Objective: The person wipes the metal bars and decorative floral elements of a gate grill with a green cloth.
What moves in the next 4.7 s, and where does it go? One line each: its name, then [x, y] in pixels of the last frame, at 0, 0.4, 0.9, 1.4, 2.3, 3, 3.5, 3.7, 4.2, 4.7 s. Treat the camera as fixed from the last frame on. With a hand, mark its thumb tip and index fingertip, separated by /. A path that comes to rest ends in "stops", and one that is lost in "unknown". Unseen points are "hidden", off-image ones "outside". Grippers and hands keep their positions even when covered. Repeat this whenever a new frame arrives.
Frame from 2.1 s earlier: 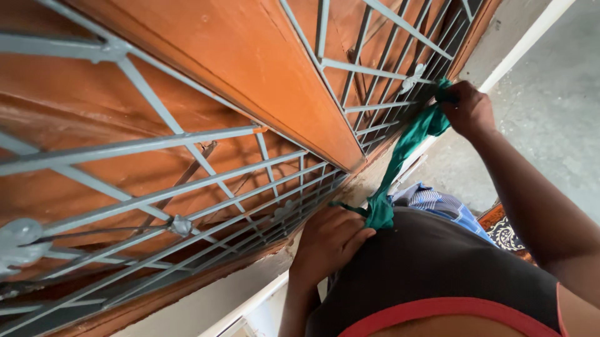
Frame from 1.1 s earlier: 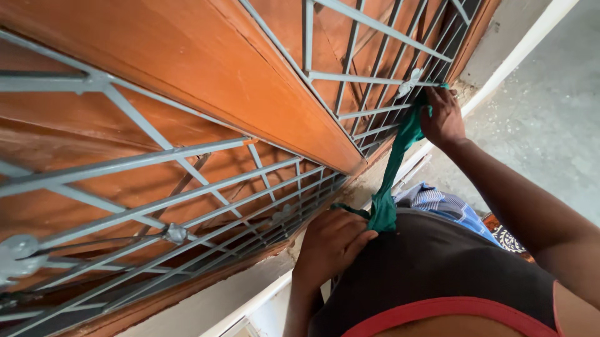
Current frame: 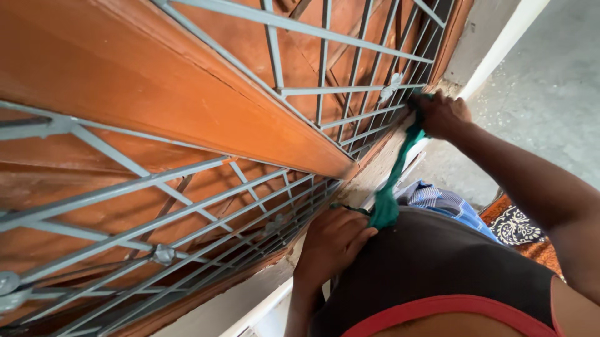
green cloth: [402, 157] [395, 156] [392, 154] [401, 153] [401, 146] [398, 144] [394, 146] [400, 146] [412, 138] [411, 139]
right hand: [415, 120]/[415, 93] [409, 127]/[423, 86] [408, 110]/[415, 95] [427, 114]/[419, 93] [431, 101]/[427, 81] [431, 101]/[432, 81] [433, 90]/[435, 86] [435, 93]/[434, 91] [439, 66]/[430, 69] [442, 84]/[437, 82]

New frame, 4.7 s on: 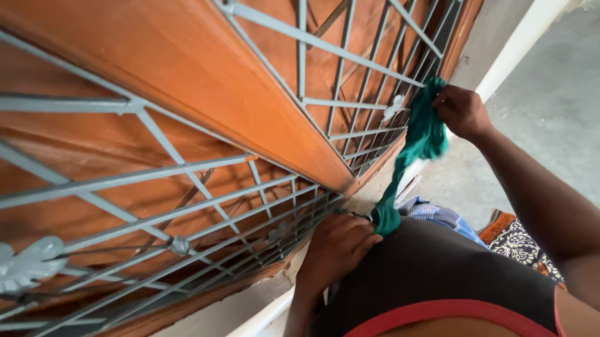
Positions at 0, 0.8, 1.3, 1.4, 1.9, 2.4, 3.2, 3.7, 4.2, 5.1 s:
green cloth: [412, 152] [407, 160] [395, 179] [394, 179] [387, 182] [386, 180] [390, 167] [392, 175] [398, 181] [398, 169]
left hand: [380, 239]/[370, 233] [382, 241]/[371, 235] [385, 245]/[374, 238] [385, 246]/[375, 238] [387, 244]/[377, 236] [391, 241]/[381, 235] [387, 234]/[377, 227] [398, 227]/[386, 221] [404, 222]/[392, 215] [408, 214]/[397, 210]
right hand: [441, 103]/[436, 101] [446, 115]/[442, 115] [413, 143]/[410, 136] [409, 143]/[408, 137] [395, 155]/[397, 146] [398, 150]/[401, 140] [423, 132]/[429, 129] [413, 143]/[413, 142] [400, 165]/[402, 161] [400, 132]/[405, 137]

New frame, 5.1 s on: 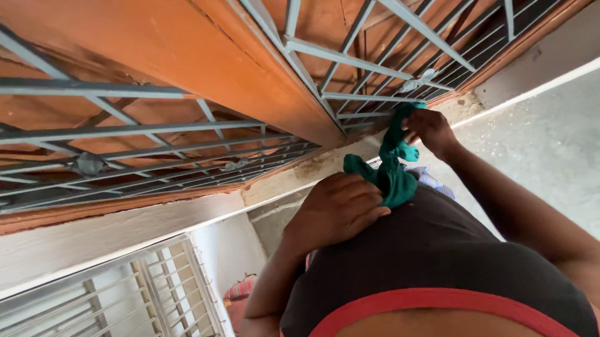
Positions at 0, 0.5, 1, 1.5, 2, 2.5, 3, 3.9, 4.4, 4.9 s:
green cloth: [390, 161] [392, 162] [389, 160] [390, 158] [389, 151] [394, 172] [370, 175] [366, 179] [374, 176] [389, 177]
left hand: [388, 215]/[378, 205] [392, 211]/[379, 202] [394, 210]/[383, 201] [381, 215]/[371, 208] [331, 245]/[321, 239] [337, 254]/[326, 244] [346, 247]/[335, 238] [336, 247]/[325, 237] [341, 242]/[330, 233] [347, 243]/[337, 230]
right hand: [404, 122]/[407, 129] [412, 125]/[412, 128] [407, 129]/[408, 127] [421, 116]/[428, 101] [518, 98]/[510, 96] [471, 133]/[461, 123] [399, 128]/[405, 102] [399, 126]/[418, 99] [426, 135]/[417, 128] [435, 130]/[432, 126]

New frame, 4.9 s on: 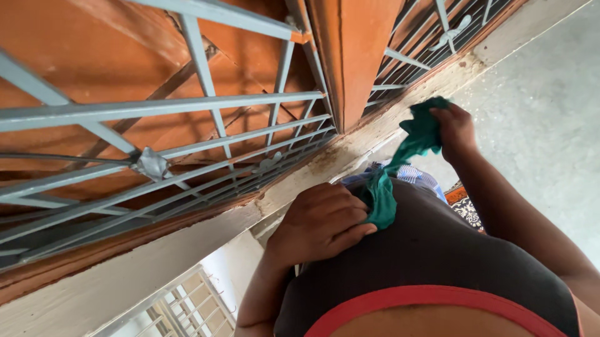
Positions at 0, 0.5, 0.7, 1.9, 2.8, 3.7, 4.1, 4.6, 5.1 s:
green cloth: [397, 163] [376, 158] [375, 159] [372, 175] [379, 169] [377, 170] [399, 166] [427, 152] [378, 160]
right hand: [431, 112]/[427, 109] [398, 109]/[394, 105] [404, 112]/[404, 110] [375, 147]/[375, 136] [386, 133]/[385, 126] [381, 134]/[379, 131] [417, 127]/[415, 127] [478, 105]/[472, 99] [382, 137]/[390, 103]

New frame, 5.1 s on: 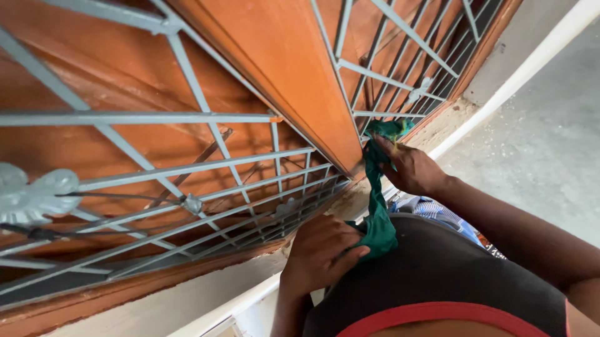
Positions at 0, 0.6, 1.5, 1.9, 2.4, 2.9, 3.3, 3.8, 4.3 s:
green cloth: [375, 185] [374, 183] [371, 191] [371, 194] [380, 186] [384, 178] [383, 181] [389, 174] [395, 182]
right hand: [382, 165]/[379, 136] [390, 133]/[382, 119] [391, 160]/[395, 159] [382, 171]/[374, 151] [404, 145]/[387, 126] [395, 145]/[397, 134] [389, 147]/[380, 124] [414, 130]/[405, 108] [396, 138]/[383, 107]

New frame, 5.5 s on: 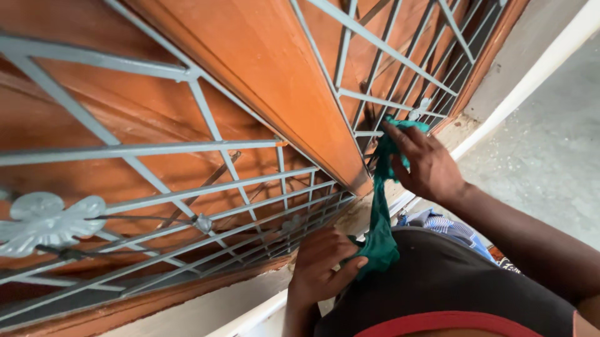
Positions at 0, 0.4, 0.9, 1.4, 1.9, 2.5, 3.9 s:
green cloth: [379, 195] [376, 189] [394, 178] [405, 161] [399, 165] [399, 168] [425, 135]
left hand: [367, 260]/[354, 255] [368, 261]/[354, 257] [370, 262]/[358, 256] [374, 255]/[362, 248] [390, 240]/[376, 234] [370, 195]/[353, 191] [384, 160]/[363, 157]
right hand: [392, 156]/[387, 118] [390, 151]/[380, 122] [430, 122]/[419, 99] [446, 113]/[441, 79] [402, 144]/[413, 91] [418, 156]/[403, 123] [441, 130]/[437, 104]

